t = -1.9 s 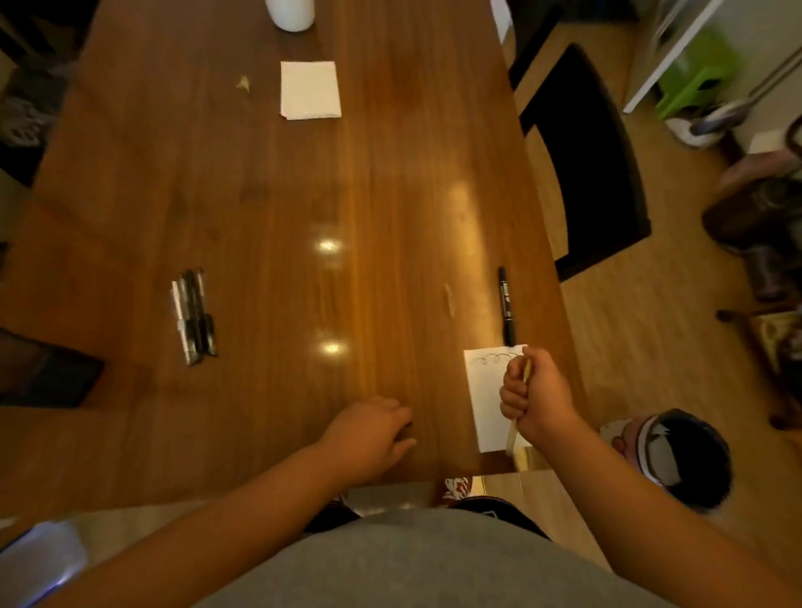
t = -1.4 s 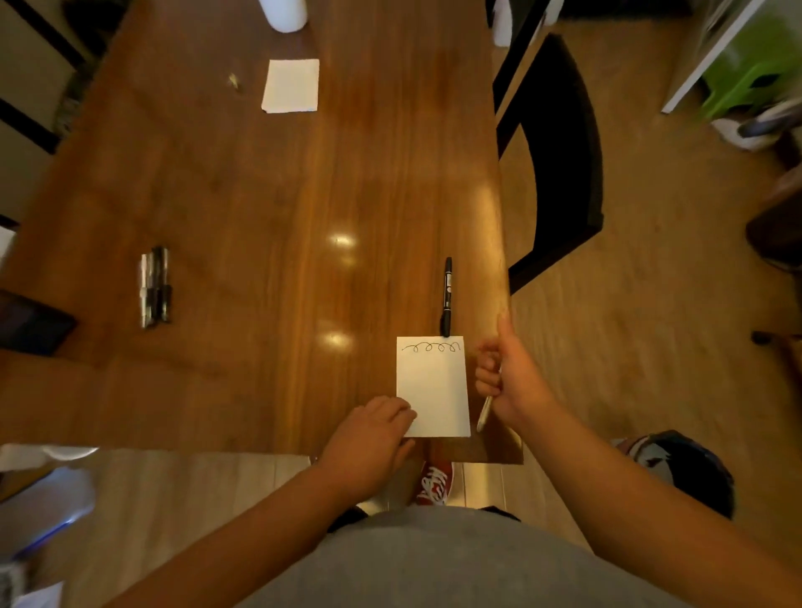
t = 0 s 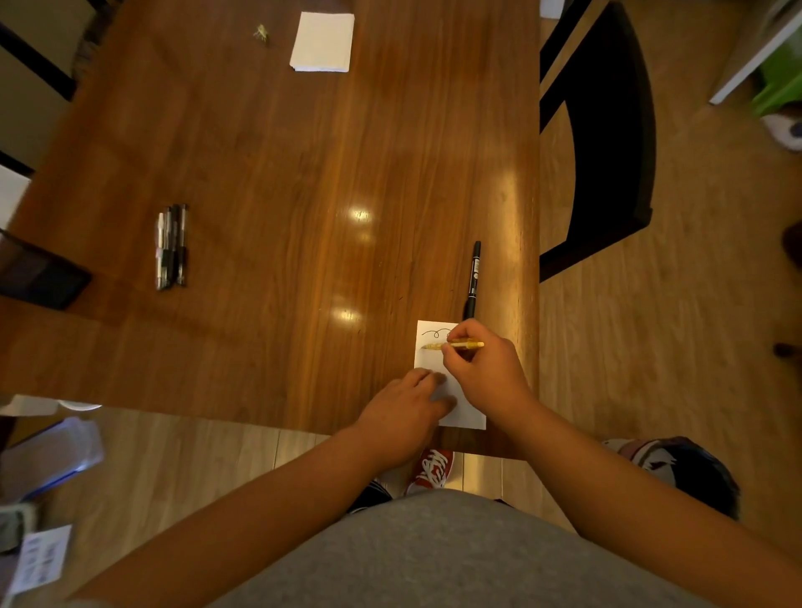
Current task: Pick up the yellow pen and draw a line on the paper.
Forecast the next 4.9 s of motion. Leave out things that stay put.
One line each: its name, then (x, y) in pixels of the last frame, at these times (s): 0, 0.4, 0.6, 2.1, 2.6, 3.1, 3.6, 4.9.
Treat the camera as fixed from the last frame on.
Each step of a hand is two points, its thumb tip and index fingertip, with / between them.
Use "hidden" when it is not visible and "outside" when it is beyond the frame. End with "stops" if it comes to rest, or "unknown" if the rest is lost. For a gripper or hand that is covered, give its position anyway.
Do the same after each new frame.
yellow pen: (454, 345) (466, 349) (464, 355) (488, 347) (497, 356) (499, 348) (511, 356) (551, 334)
left hand: (438, 415)/(456, 387) (440, 420)/(457, 387) (443, 421)/(458, 387) (461, 425)/(473, 386) (465, 426)/(479, 386) (474, 428)/(491, 388) (479, 421)/(484, 385) (483, 395)/(484, 369)
right hand: (442, 346)/(447, 339) (453, 350)/(457, 344) (451, 355)/(456, 350) (477, 346)/(483, 340) (484, 356)/(490, 352) (487, 348)/(492, 343) (498, 355)/(503, 354) (546, 296)/(538, 322)

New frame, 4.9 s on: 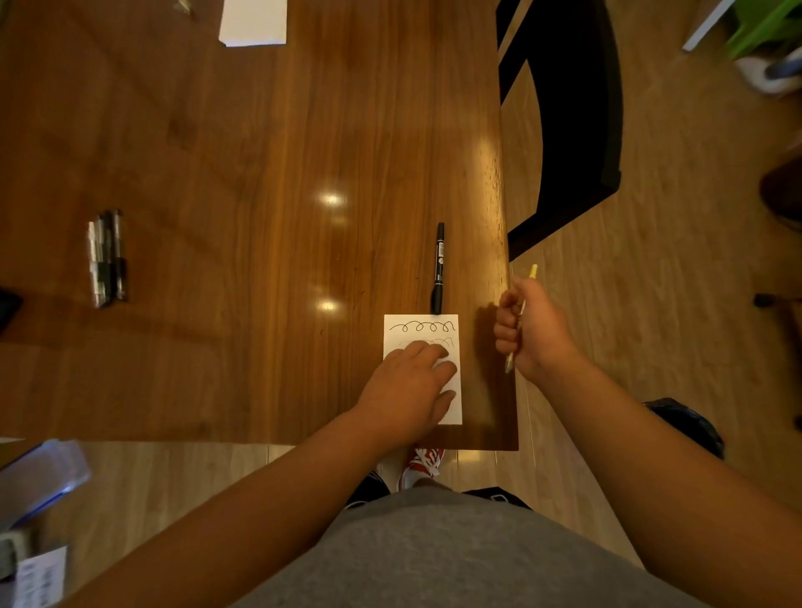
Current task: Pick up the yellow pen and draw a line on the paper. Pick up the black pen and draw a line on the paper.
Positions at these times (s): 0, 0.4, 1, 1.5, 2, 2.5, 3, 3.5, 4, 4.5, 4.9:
yellow pen: (521, 318) (495, 297) (467, 267) stops
clear pen with black grip: (120, 255) (120, 255) (120, 255) (120, 255) (120, 255) (120, 255) (120, 255) (115, 261) (144, 285) (214, 334) (339, 353)
left hand: (455, 388)/(455, 360) (410, 335)/(388, 270) (411, 337)/(386, 267) (411, 334)/(385, 270) (335, 367)/(327, 365) (138, 369)/(139, 350) (86, 354)/(87, 315) (82, 358)/(84, 320) (75, 351)/(83, 320) (152, 345)/(171, 328) (300, 372)/(298, 359)
right hand: (513, 278)/(506, 307) (503, 239)/(491, 279) (457, 242)/(465, 249) (469, 251)/(473, 261) (396, 342)/(400, 349) (204, 336)/(213, 345) (112, 246)/(113, 253) (108, 258)/(116, 253) (134, 280)/(138, 294) (209, 328)/(201, 334) (315, 339)/(314, 354)

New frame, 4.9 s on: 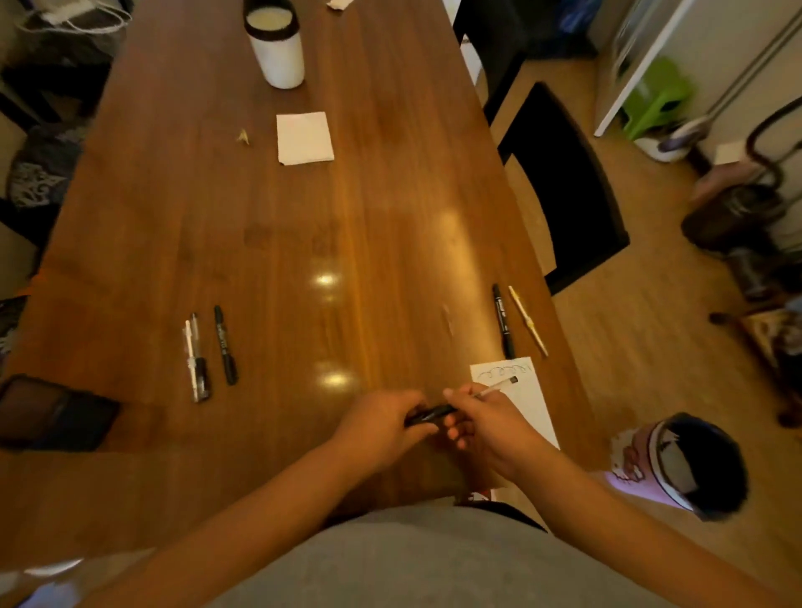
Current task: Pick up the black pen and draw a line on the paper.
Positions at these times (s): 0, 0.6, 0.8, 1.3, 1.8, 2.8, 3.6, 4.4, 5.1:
clear pen with black grip: (464, 401) (555, 410) (566, 403) (609, 358) (537, 394) (527, 396) (535, 399) (550, 402) (561, 394)
left hand: (436, 423)/(427, 413) (541, 438)/(541, 450) (547, 434)/(555, 450) (497, 429)/(507, 451) (532, 470)/(521, 456) (532, 470)/(523, 452) (542, 465)/(528, 451) (545, 463)/(531, 450) (553, 463)/(535, 449)
right hand: (444, 392)/(442, 406) (537, 407)/(549, 419) (544, 404)/(558, 414) (588, 351)/(589, 360) (521, 396)/(524, 392) (511, 400)/(516, 396) (519, 402)/(526, 399) (532, 406)/(542, 404) (543, 397)/(553, 396)

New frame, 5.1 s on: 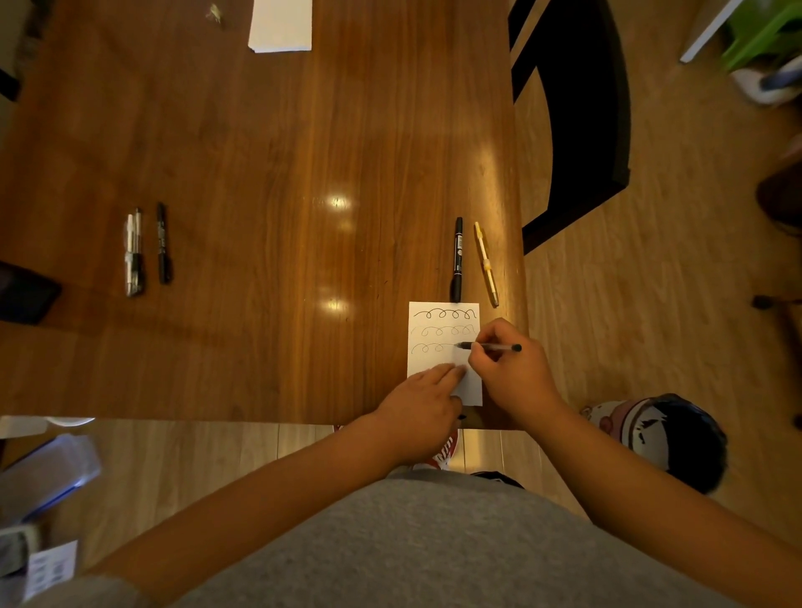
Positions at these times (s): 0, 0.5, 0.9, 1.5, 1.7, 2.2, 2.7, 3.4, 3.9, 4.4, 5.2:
clear pen with black grip: (489, 346) (486, 351) (497, 347) (498, 350) (506, 347) (527, 352) (549, 360) (496, 337) (436, 266) stops
left hand: (463, 413)/(456, 397) (467, 414)/(460, 398) (470, 415)/(464, 398) (476, 413)/(467, 396) (474, 415)/(467, 397) (473, 416)/(464, 400) (478, 394)/(471, 382) (461, 364)/(463, 382) (391, 325)/(374, 284) (360, 329)/(347, 296) (346, 340)/(340, 337)
right hand: (469, 345)/(475, 345) (469, 350)/(472, 348) (480, 345)/(486, 346) (480, 348)/(484, 347) (487, 344)/(493, 347) (507, 345)/(509, 350) (539, 354)/(530, 362) (490, 331)/(478, 337) (429, 248)/(431, 267) (418, 247)/(434, 266) (416, 333)/(422, 343)

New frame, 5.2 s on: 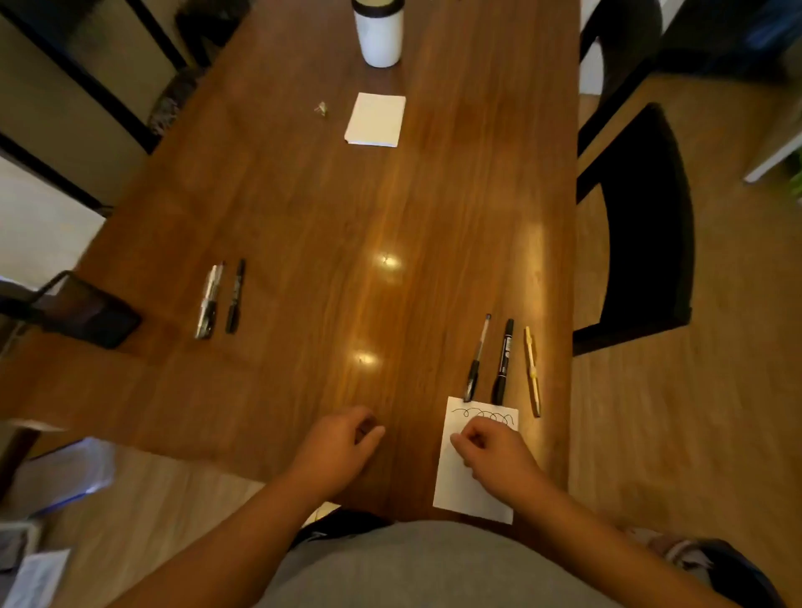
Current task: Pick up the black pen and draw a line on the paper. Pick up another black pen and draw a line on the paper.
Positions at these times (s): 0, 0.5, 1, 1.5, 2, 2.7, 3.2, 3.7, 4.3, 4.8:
slim black pen: (236, 296) (236, 296) (236, 296) (233, 294) (246, 310) (304, 432) (444, 466) (499, 478) (493, 466) (562, 446)
left hand: (383, 425)/(376, 419) (270, 465)/(269, 469) (175, 386)/(190, 351) (172, 393)/(186, 347) (170, 391)/(184, 346) (233, 426)/(251, 409) (413, 480)/(416, 469) (468, 488)/(462, 470) (457, 475)/(457, 491) (407, 448)/(407, 440)
right hand: (452, 432)/(457, 444) (362, 440)/(367, 453) (224, 365)/(227, 374) (227, 288)/(236, 296) (238, 311)/(244, 314) (307, 401)/(292, 422) (455, 433)/(433, 461) (500, 448)/(484, 476) (490, 438)/(476, 461) (559, 425)/(542, 437)

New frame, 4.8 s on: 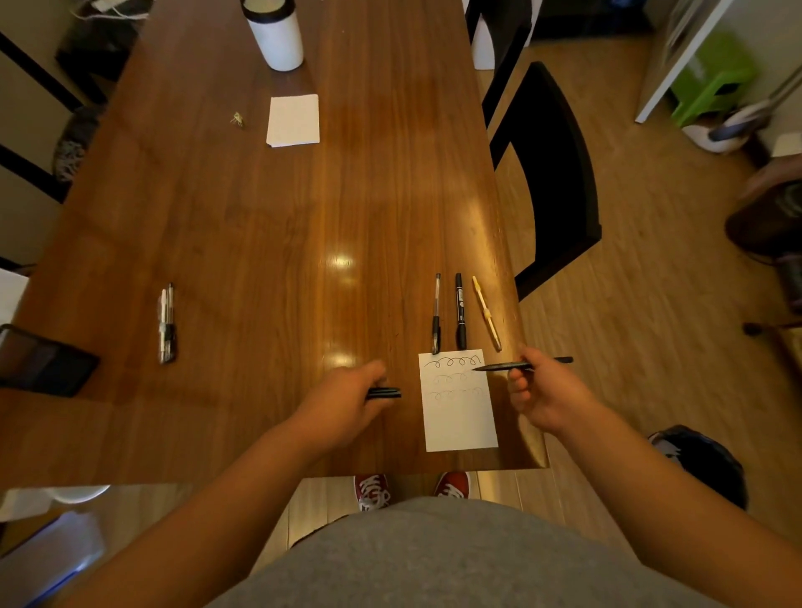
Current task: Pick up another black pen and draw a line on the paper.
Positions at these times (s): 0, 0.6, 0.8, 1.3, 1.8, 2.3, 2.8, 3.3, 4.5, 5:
slim black pen: (523, 365) (481, 397) (465, 405) (458, 409) (461, 405) (475, 410) (471, 406) (490, 408) (506, 411) (499, 409)
left hand: (390, 400)/(388, 392) (443, 453)/(442, 435) (452, 467)/(450, 447) (454, 473)/(458, 453) (458, 474)/(464, 453) (463, 480)/(473, 455) (464, 478)/(477, 453) (471, 477)/(477, 454) (489, 475)/(487, 451) (494, 478)/(497, 451)
right hand: (516, 346)/(505, 361) (466, 394)/(470, 393) (452, 406)/(454, 401) (447, 410)/(451, 405) (450, 407)/(453, 402) (462, 412)/(465, 406) (461, 408)/(463, 402) (479, 410)/(481, 405) (495, 412)/(496, 408) (485, 410)/(490, 407)

